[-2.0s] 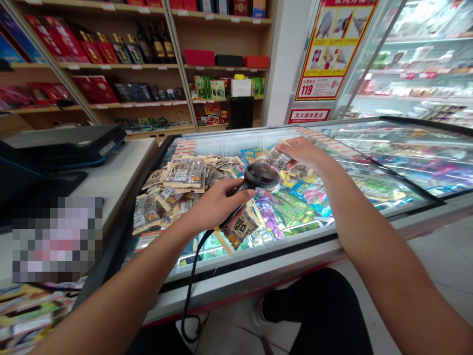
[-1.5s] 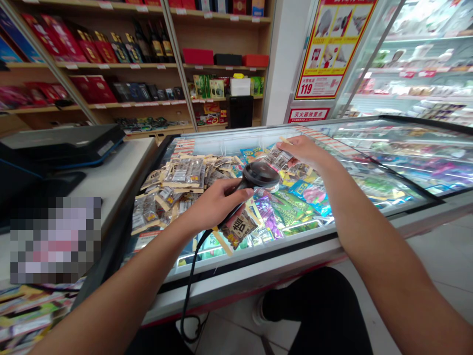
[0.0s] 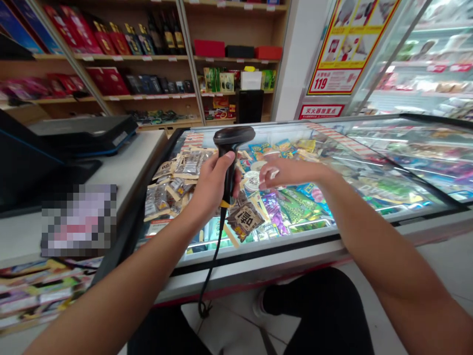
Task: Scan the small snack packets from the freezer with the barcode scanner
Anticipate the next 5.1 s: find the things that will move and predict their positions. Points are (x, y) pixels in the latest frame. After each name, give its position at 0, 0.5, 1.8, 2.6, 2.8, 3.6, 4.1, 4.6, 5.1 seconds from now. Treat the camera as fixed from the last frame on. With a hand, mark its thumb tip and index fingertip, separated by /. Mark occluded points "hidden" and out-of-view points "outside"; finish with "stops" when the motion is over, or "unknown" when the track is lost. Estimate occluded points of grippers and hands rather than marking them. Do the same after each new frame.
black and yellow barcode scanner: (230, 156) (221, 153) (234, 162) (219, 154) (220, 153) (233, 168) (232, 167) (225, 162) (221, 159)
tan snack packet: (246, 218) (241, 223) (287, 154) (284, 165) (284, 165) hidden hidden hidden hidden
tan snack packet: hidden hidden hidden (245, 206) (247, 204) (274, 168) (275, 173) hidden hidden
left hand: (237, 152)/(236, 163) (225, 141)/(232, 152) (237, 152)/(242, 171) (215, 140)/(234, 153) (218, 141)/(233, 154) (240, 157)/(239, 172) (239, 158)/(240, 172) (231, 151)/(232, 163) (226, 146)/(229, 160)
right hand: (261, 187)/(264, 182) (254, 237)/(231, 222) (278, 163)/(276, 158) (245, 209)/(240, 188) (251, 199)/(253, 190) (279, 165)/(279, 155) (262, 172)/(265, 159) (265, 162)/(267, 158) (243, 180)/(247, 177)

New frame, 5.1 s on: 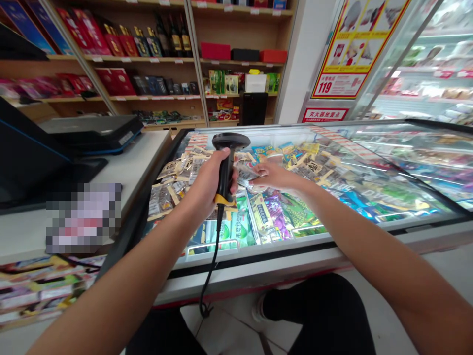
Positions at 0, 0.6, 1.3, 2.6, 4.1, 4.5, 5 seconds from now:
black and yellow barcode scanner: (227, 161) (228, 165) (227, 164) (227, 165) (231, 165) (229, 164) (237, 171)
tan snack packet: (248, 174) (260, 150) (324, 154) hidden hidden hidden hidden
tan snack packet: hidden hidden hidden (247, 183) (248, 183) (250, 179) (277, 153)
left hand: (232, 147)/(235, 161) (228, 151)/(235, 164) (225, 151)/(238, 160) (228, 150)/(238, 163) (232, 152)/(239, 165) (231, 150)/(237, 165) (236, 158)/(246, 171)
right hand: (247, 182)/(252, 179) (263, 161)/(260, 154) (319, 151)/(323, 153) (271, 156)/(275, 157) (253, 185)/(248, 178) (255, 178)/(251, 177) (281, 142)/(283, 150)

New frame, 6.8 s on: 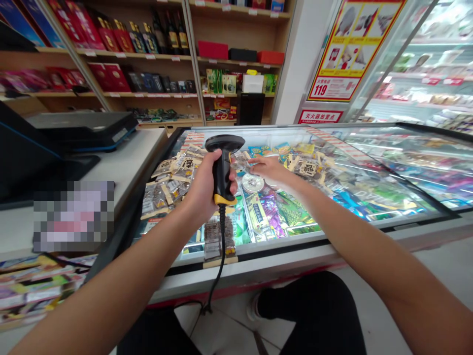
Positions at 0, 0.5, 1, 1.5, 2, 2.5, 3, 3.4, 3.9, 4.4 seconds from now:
black and yellow barcode scanner: (222, 164) (252, 170) (256, 173) (231, 159) (221, 156) (221, 159) (226, 165) (230, 169) (229, 165) (222, 163)
tan snack packet: (245, 161) (276, 144) (274, 147) (304, 162) (304, 166) (303, 172) hidden hidden hidden hidden
tan snack packet: hidden hidden hidden hidden hidden (237, 160) (255, 155) (259, 144) (258, 145) hidden
left hand: (224, 151)/(233, 161) (257, 180)/(249, 189) (259, 188)/(252, 195) (237, 154)/(238, 165) (225, 143)/(232, 156) (225, 147)/(229, 163) (227, 152)/(231, 170) (227, 155)/(235, 175) (227, 151)/(235, 174) (222, 147)/(233, 161)
right hand: (248, 170)/(247, 164) (277, 146)/(271, 147) (273, 148)/(268, 151) (294, 149)/(299, 147) (279, 156)/(279, 149) (235, 162)/(239, 158) (254, 154)/(253, 149) (260, 134)/(255, 139) (257, 135)/(255, 144) unknown

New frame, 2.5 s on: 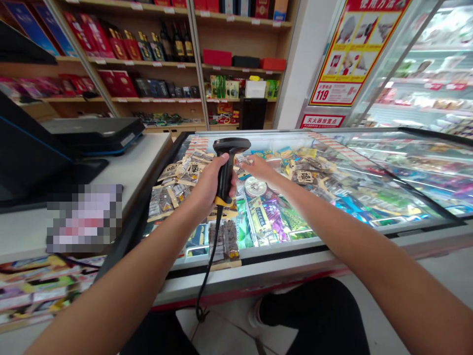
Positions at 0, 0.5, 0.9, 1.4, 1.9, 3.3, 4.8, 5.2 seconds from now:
black and yellow barcode scanner: (227, 165) (232, 170) (235, 174) (234, 170) (227, 168) (228, 171) (218, 162) (243, 181)
tan snack packet: (241, 165) (258, 159) (263, 149) (262, 150) hidden hidden hidden hidden
tan snack packet: hidden hidden hidden hidden hidden hidden (263, 161) (281, 157)
left hand: (231, 153)/(234, 168) (233, 157)/(236, 175) (233, 161)/(240, 180) (233, 157)/(240, 179) (228, 153)/(238, 167) (228, 157)/(239, 173) (216, 149)/(228, 161) (251, 168)/(255, 186)
right hand: (239, 166)/(243, 162) (258, 158)/(257, 154) (264, 139)/(259, 144) (260, 140)/(259, 149) unknown

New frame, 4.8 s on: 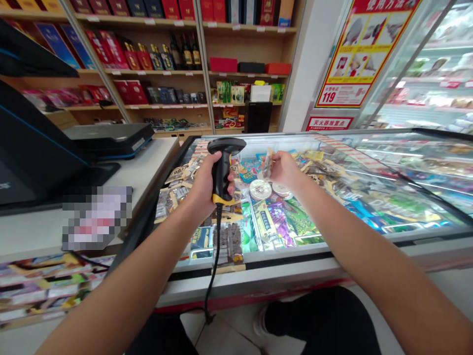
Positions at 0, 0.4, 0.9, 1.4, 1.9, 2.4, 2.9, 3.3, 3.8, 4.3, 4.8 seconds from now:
black and yellow barcode scanner: (222, 165) (247, 184) (242, 180) (215, 159) (217, 161) (237, 177) (231, 172) (228, 169) (230, 174) (236, 178) (229, 171)
tan snack packet: (268, 164) (286, 160) (284, 159) hidden hidden hidden hidden hidden hidden hidden hidden
tan snack packet: hidden hidden hidden (234, 188) (244, 177) (278, 176) (282, 185) stops
tan snack packet: hidden hidden hidden (244, 209) (244, 209) (244, 209) (244, 209) (245, 207) (262, 188) (264, 183) (299, 159)
left hand: (221, 153)/(233, 164) (255, 171)/(259, 189) (247, 166)/(250, 187) (216, 139)/(228, 156) (219, 144)/(230, 160) (244, 163)/(247, 180) (233, 158)/(243, 172) (229, 155)/(240, 168) (233, 160)/(239, 174) (245, 166)/(245, 181) (236, 159)/(240, 172)
right hand: (268, 157)/(269, 155) (279, 143)/(281, 151) (279, 152)/(277, 153) (229, 193)/(236, 195) (247, 173)/(250, 175) (264, 159)/(268, 159) (294, 159)/(297, 158) (242, 206)/(238, 194) (252, 172)/(249, 170) (257, 164)/(255, 164) (308, 144)/(304, 146)

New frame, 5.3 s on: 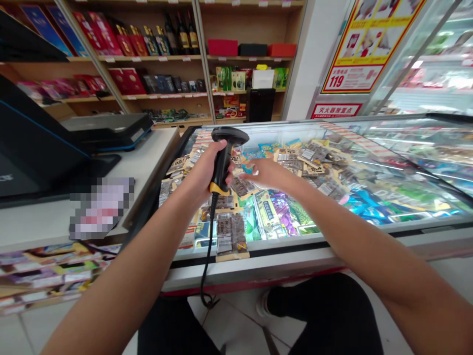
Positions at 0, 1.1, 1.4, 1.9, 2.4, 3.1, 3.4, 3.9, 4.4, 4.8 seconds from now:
black and yellow barcode scanner: (223, 155) (239, 166) (233, 160) (223, 154) (225, 155) (227, 157) (231, 158) (229, 157) (223, 153) (213, 146)
tan snack packet: (242, 184) (276, 141) (303, 150) hidden hidden hidden hidden hidden hidden hidden
tan snack packet: hidden hidden (226, 203) (226, 203) (227, 202) (259, 134) (258, 134) (298, 139) hidden hidden
left hand: (230, 141)/(234, 154) (247, 152)/(250, 168) (239, 144)/(243, 161) (228, 138)/(238, 153) (229, 137)/(239, 153) (226, 142)/(234, 160) (231, 142)/(242, 161) (232, 140)/(235, 162) (226, 136)/(233, 153) (214, 127)/(226, 142)
right hand: (241, 175)/(248, 171) (273, 144)/(275, 139) (305, 142)/(306, 133) (230, 209)/(237, 198) (230, 207)/(231, 205) (258, 149)/(266, 145) (258, 149)/(266, 146) (308, 129)/(305, 129) (258, 157)/(258, 155) (217, 208)/(214, 186)

